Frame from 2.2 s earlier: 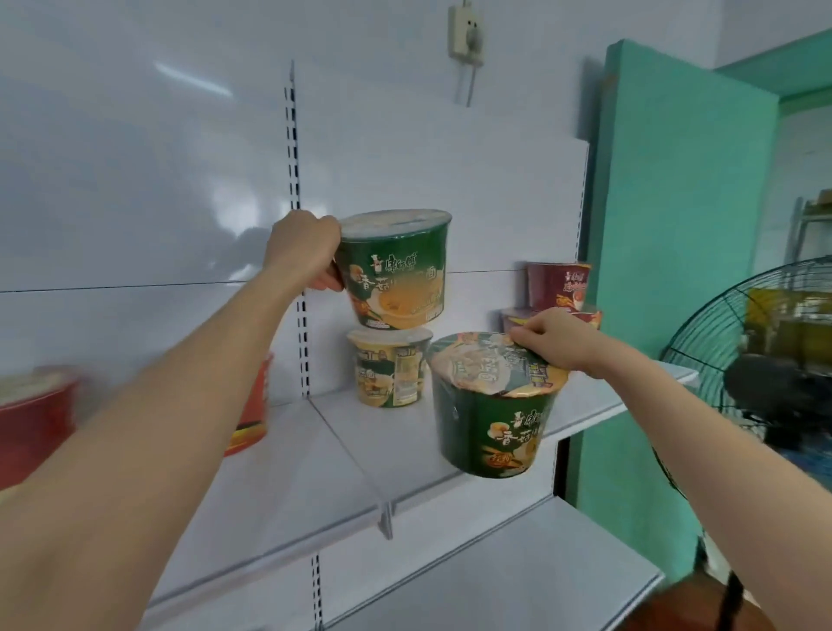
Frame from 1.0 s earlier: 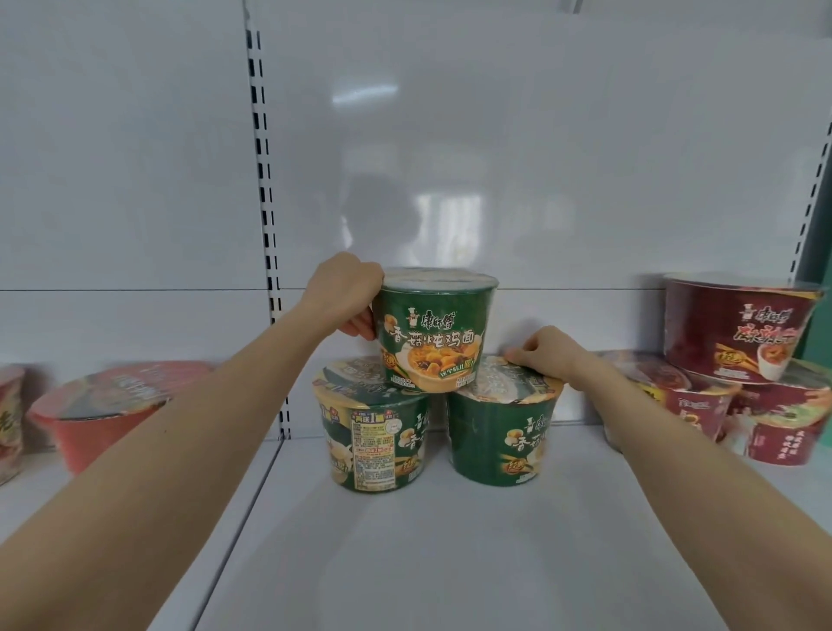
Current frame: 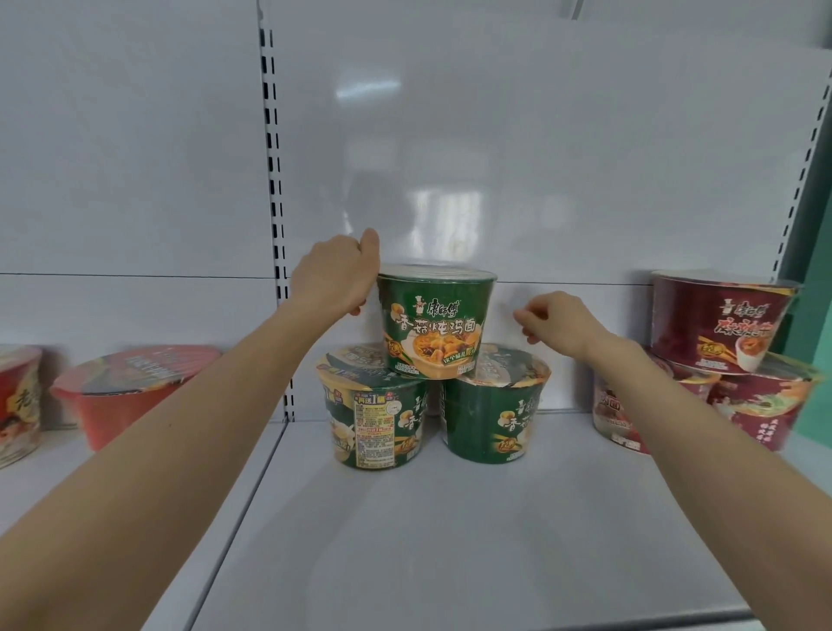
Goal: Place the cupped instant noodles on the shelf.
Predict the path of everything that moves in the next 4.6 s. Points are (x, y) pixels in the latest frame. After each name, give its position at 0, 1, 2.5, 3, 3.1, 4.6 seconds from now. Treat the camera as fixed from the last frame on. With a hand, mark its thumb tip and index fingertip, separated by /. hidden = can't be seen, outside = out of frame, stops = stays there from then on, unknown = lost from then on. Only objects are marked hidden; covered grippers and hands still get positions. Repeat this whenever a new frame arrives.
left hand: (366, 228)/(366, 283) outside unknown
right hand: (516, 307)/(523, 330) outside unknown

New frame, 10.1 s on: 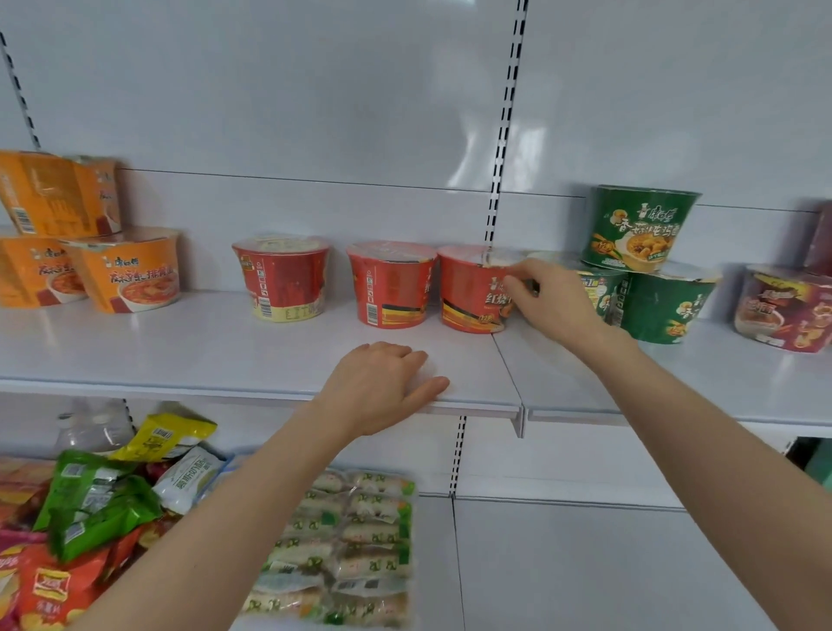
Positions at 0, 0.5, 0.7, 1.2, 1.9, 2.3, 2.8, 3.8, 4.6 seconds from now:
maroon instant noodle cup: (822, 238) (822, 238) (822, 238) (822, 238) (822, 238) (822, 238) outside outside outside
maroon instant noodle cup: (785, 310) (785, 310) (785, 310) (785, 310) (785, 310) (811, 315) (805, 315) outside outside
left hand: (446, 377)/(424, 355) (596, 427)/(556, 387) (697, 442)/(658, 401) outside outside outside outside/(819, 291) outside outside/(830, 275)
right hand: (507, 276)/(505, 273) (656, 365)/(659, 347) (768, 375)/(764, 356) outside outside outside outside outside outside

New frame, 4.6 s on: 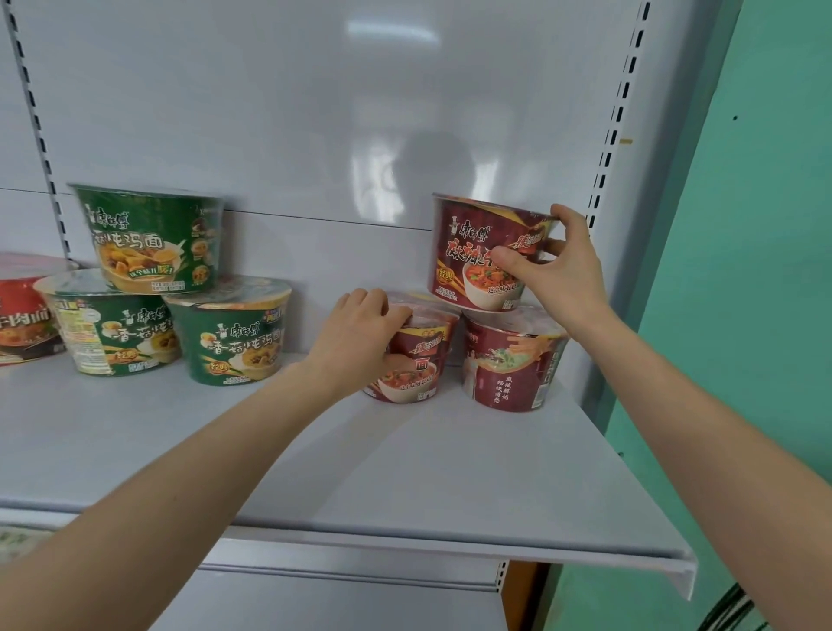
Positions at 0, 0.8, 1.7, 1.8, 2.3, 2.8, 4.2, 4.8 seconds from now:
maroon instant noodle cup: (490, 254) (475, 249) (462, 243) (452, 240) (435, 238) (434, 231) (436, 223) (443, 224)
left hand: (417, 356)/(409, 304) (400, 365)/(406, 303) (478, 278)/(427, 225) (470, 271)/(417, 220) (450, 270)/(398, 219) (451, 261)/(397, 210) (451, 255)/(399, 208) (458, 256)/(406, 205)
right hand: (493, 245)/(548, 200) (479, 241)/(530, 195) (472, 235)/(529, 173) (493, 240)/(528, 186) (498, 346)/(504, 327) (482, 351)/(512, 335) (517, 356)/(501, 320) (530, 283)/(534, 239)

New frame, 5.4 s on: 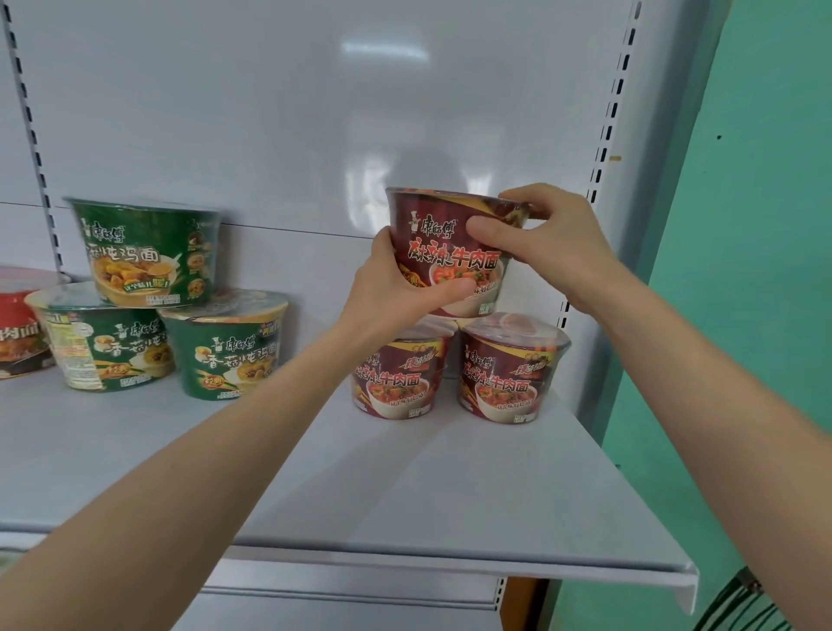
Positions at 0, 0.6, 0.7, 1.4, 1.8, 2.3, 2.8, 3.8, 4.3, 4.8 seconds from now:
green instant noodle cup: (147, 251) (147, 251) (147, 251) (147, 251) (147, 251) (147, 251) (147, 251) (161, 206) (169, 212) (170, 221)
maroon instant noodle cup: (454, 252) (464, 284) stops
left hand: (472, 280)/(420, 230) (459, 490)/(429, 448) (457, 490)/(430, 449) (460, 484)/(432, 446) (447, 461)/(406, 461) (174, 445)/(204, 410) (37, 435)/(1, 445) (122, 323)/(124, 294) (66, 326)/(99, 300) (88, 324)/(126, 300)
right hand: (467, 215)/(490, 197) (466, 248)/(497, 226) (460, 251)/(494, 225) (459, 255)/(494, 226) (486, 201)/(475, 196) (248, 237)/(254, 228) (131, 223)/(164, 208) (119, 173)/(175, 152) (130, 180)/(180, 164) (130, 189)/(180, 173)

